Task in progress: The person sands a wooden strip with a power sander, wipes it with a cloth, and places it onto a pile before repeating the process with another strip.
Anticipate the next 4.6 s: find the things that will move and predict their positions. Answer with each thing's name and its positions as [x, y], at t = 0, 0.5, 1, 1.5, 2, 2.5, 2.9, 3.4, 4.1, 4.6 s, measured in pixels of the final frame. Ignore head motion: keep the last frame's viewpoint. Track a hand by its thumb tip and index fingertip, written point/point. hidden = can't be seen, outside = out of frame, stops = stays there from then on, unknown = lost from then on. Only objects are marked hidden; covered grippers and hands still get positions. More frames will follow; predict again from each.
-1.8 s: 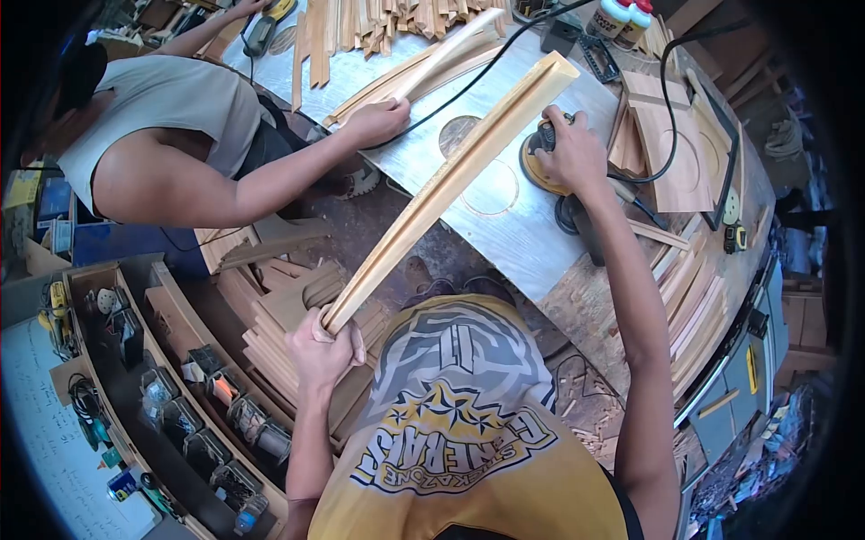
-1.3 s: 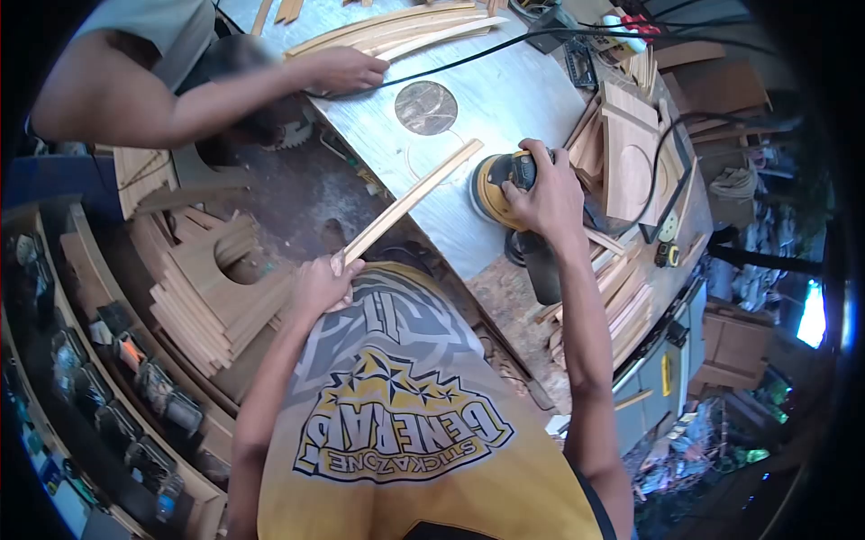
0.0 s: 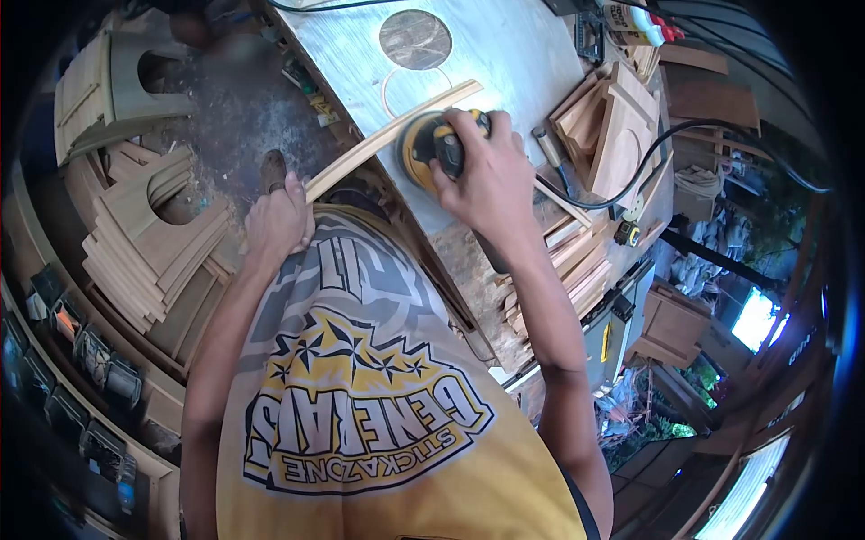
yellow and black power sander: [442, 153] [396, 161] [374, 171] [441, 125] [453, 113] [505, 93] [513, 97] [536, 90] [550, 80] [543, 78]
pale grooved wooden strip: [378, 139] [373, 133] [385, 120] [383, 130] [381, 132] [336, 82] [393, 52] [398, 48] outside outside
crumpled beige cloth: [305, 205] [314, 208] [322, 207] [318, 210] [314, 212] [210, 246] [201, 235] [242, 171] hidden outside
left hand: [295, 175]/[288, 203] [297, 165]/[294, 199] [307, 162]/[301, 194] [303, 165]/[297, 198] [300, 170]/[295, 201] [159, 215]/[205, 229] [148, 190]/[183, 194] [231, 100]/[216, 148] unknown
right hand: [440, 163]/[447, 115] [400, 185]/[395, 139] [376, 200]/[361, 152] [444, 129]/[452, 93] [455, 116]/[467, 76] [506, 80]/[529, 48] [508, 82]/[531, 54] [508, 76]/[559, 42] [509, 62]/[517, 55] [516, 57]/[518, 52]

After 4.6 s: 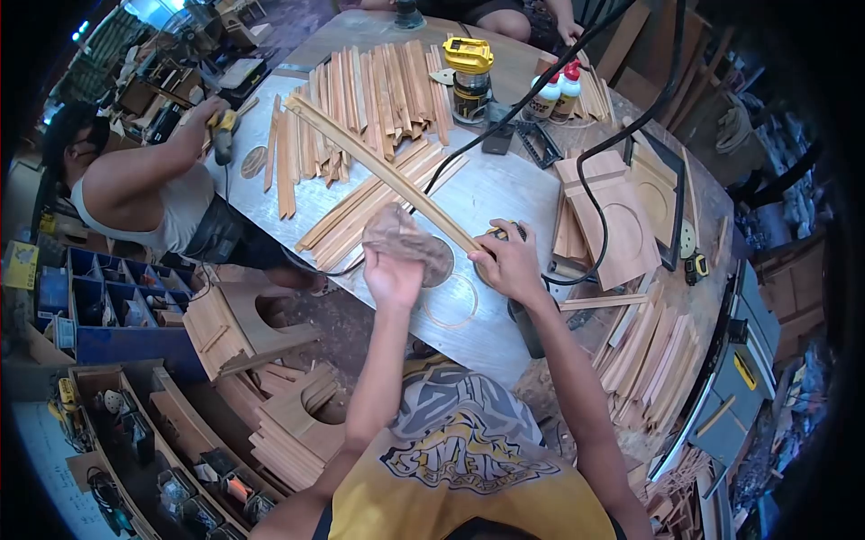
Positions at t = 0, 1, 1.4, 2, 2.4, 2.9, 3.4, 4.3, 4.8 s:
yellow and black power sander: [500, 248] [489, 249] [485, 253] [492, 256] [485, 262] [501, 281] [477, 317] [471, 361] [516, 316]
pale grooved wooden strip: [387, 173] [401, 157] [392, 146] [453, 136] [395, 229] [429, 344] [442, 364] [435, 377] [440, 366]
crumpled beige cloth: [403, 240] [427, 210] [442, 227] [466, 227] [414, 306] [420, 411] [379, 413] [374, 412] [366, 411]
left hand: [361, 235]/[388, 207] [348, 226]/[415, 197] [433, 232]/[434, 207] [455, 221]/[462, 208] [405, 297]/[406, 299] [417, 395]/[416, 393] [422, 391]/[411, 391] [416, 383]/[408, 390] [404, 388]/[398, 388]
right hand: [471, 253]/[474, 243] [465, 253]/[468, 243] [457, 265]/[466, 258] [452, 280]/[465, 274] [478, 280]/[476, 241] [502, 281]/[493, 239] [485, 320]/[471, 280] [479, 369]/[468, 341] [520, 316]/[515, 283]

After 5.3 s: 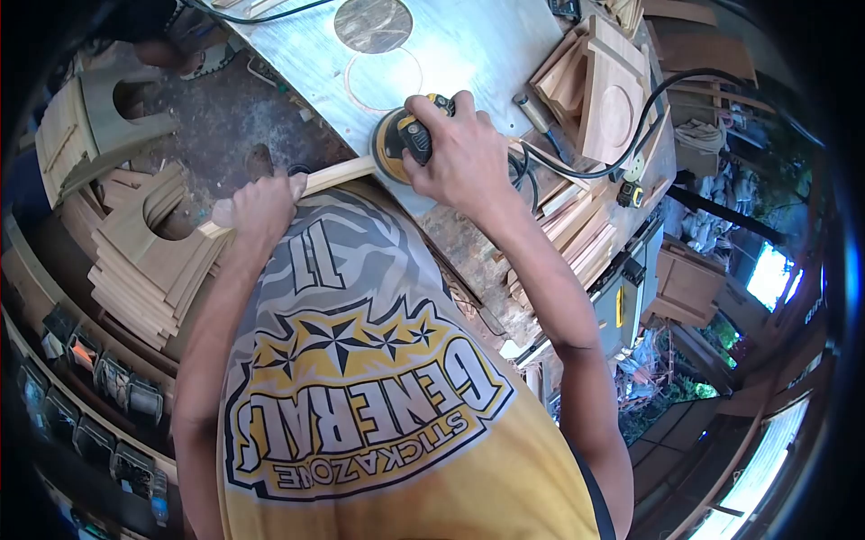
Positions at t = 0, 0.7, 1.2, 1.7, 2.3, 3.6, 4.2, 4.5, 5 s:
yellow and black power sander: [411, 143] [392, 142] [506, 101] [358, 132] [398, 109] [423, 113] [420, 106] [440, 96] [438, 134]
pale grooved wooden strip: [330, 175] [318, 157] [325, 152] [308, 167] [320, 165] [330, 166] [336, 169] [336, 167] [324, 172]
right hand: [413, 153]/[411, 108] [392, 158]/[395, 120] [507, 94]/[520, 54] [357, 141]/[355, 99] [396, 106]/[394, 65] [426, 114]/[415, 74] [425, 113]/[408, 77] [445, 95]/[436, 55] [437, 136]/[436, 96]

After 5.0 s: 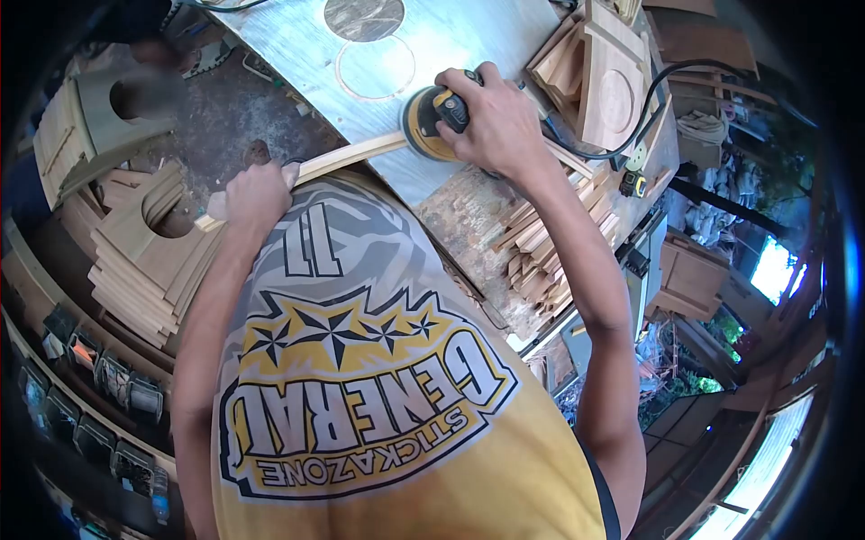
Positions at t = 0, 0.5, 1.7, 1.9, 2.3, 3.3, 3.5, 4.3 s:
yellow and black power sander: [443, 119] [434, 126] [473, 60] [458, 43] [453, 60] [405, 94] [404, 81] [464, 35]
pale grooved wooden strip: [327, 162] [324, 152] [260, 140] [294, 127] [277, 72] [330, 152] [334, 151] [337, 131]
crumpled beige cloth: [218, 205] [220, 209] [172, 233] [132, 263] [205, 218] [304, 181] [303, 186] [293, 182]
left hand: [286, 169]/[271, 177] [288, 166]/[271, 175] [172, 217]/[160, 227] [137, 225]/[125, 259] [213, 203]/[201, 207] [306, 178]/[297, 184] [303, 184]/[293, 191] [298, 179]/[289, 182]
right hand: [443, 121]/[441, 81] [437, 137]/[431, 98] [475, 62]/[475, 21] [439, 61]/[449, 18] [450, 69]/[446, 20] [405, 113]/[413, 60] [410, 95]/[420, 45] [470, 34]/outside

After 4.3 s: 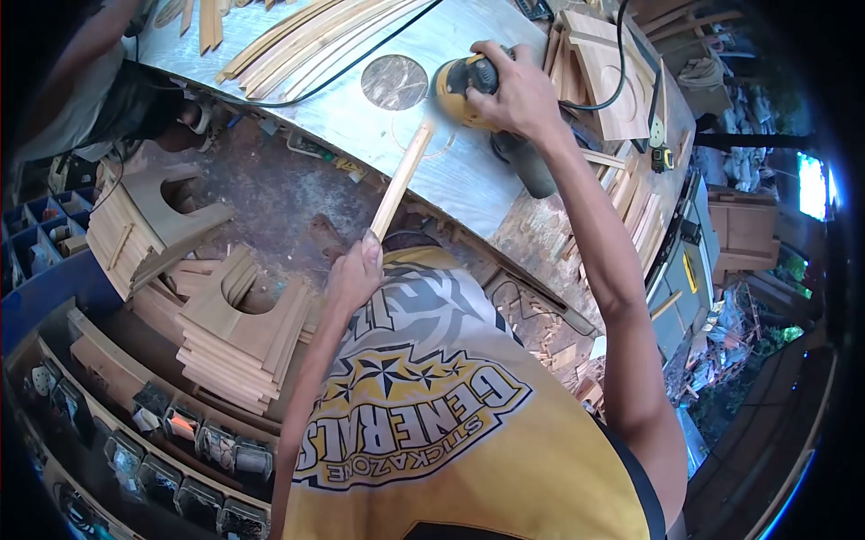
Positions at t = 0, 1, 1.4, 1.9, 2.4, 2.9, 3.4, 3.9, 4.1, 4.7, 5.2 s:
yellow and black power sander: [473, 89] [422, 116] [468, 77] [486, 67] [494, 72] [487, 63] [482, 76] stops
pale grooved wooden strip: [395, 193] [394, 191] [301, 142] [380, 47] [361, 33] [343, 28] stops
crumpled beige cloth: [370, 246] [373, 233] [323, 268] [474, 219] [439, 160] outside [223, 12] [251, 2] outside [287, 26] [323, 42]
left hand: [375, 242]/[365, 246] [372, 232]/[367, 237] [321, 254]/[313, 256] [501, 213]/[441, 186] [448, 138]/[415, 153] outside [195, 3]/outside [212, 7]/outside outside [235, 30]/outside [268, 36]/[326, 6]
right hand: [477, 86]/[477, 45] [429, 113]/[424, 77] [452, 71]/[461, 37] [465, 80]/[470, 43] [468, 85]/[475, 49] [469, 69]/[486, 44] outside outside outside [343, 49]/[342, 40] [342, 46]/[365, 35]

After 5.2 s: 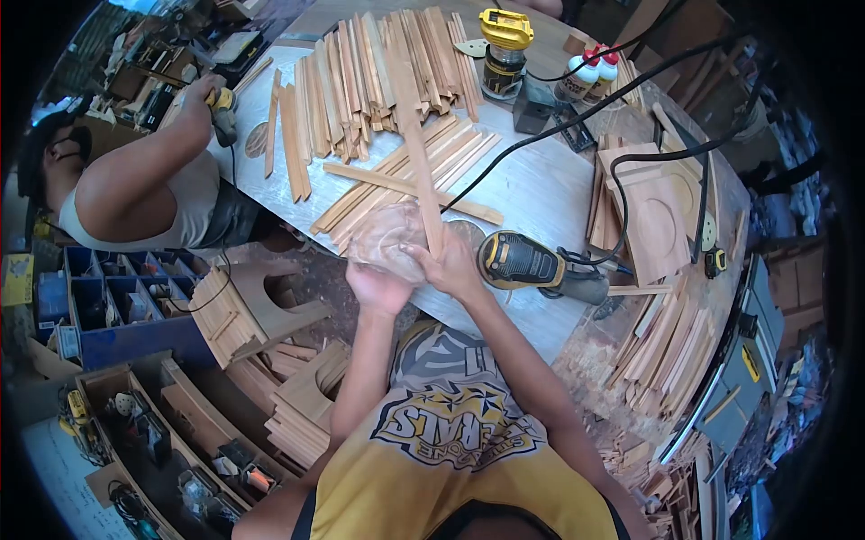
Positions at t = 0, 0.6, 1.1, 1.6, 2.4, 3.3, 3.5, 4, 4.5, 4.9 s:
yellow and black power sander: [520, 262] [520, 262] [520, 262] [520, 262] [520, 262] [520, 262] [513, 265] [528, 271] [527, 328] [537, 321]
crumpled beige cloth: [392, 240] [371, 274] [382, 265] [392, 270] [438, 276] [434, 342] [449, 356] [453, 387] stops
reddish wooden strip: [416, 155] [332, 177] [332, 232] [395, 217] [429, 197] [449, 260] [459, 286] [470, 323] [485, 358] [489, 355]
left hand: [348, 235]/[389, 204] [376, 294]/[380, 255] [357, 254]/[358, 238] [361, 260]/[378, 242] [440, 272]/[445, 263] [436, 336]/[440, 336] [452, 360]/[452, 362] [464, 387]/[454, 382] [468, 391]/[452, 396] [463, 394]/[450, 394]
right hand: [407, 245]/[425, 225] [401, 262]/[417, 260] [425, 276]/[428, 271] [446, 263]/[431, 266] [429, 320]/[441, 308] [464, 354]/[488, 335] [516, 276]/[536, 249] [531, 284]/[520, 237] [528, 338]/[516, 298] [535, 328]/[533, 296]

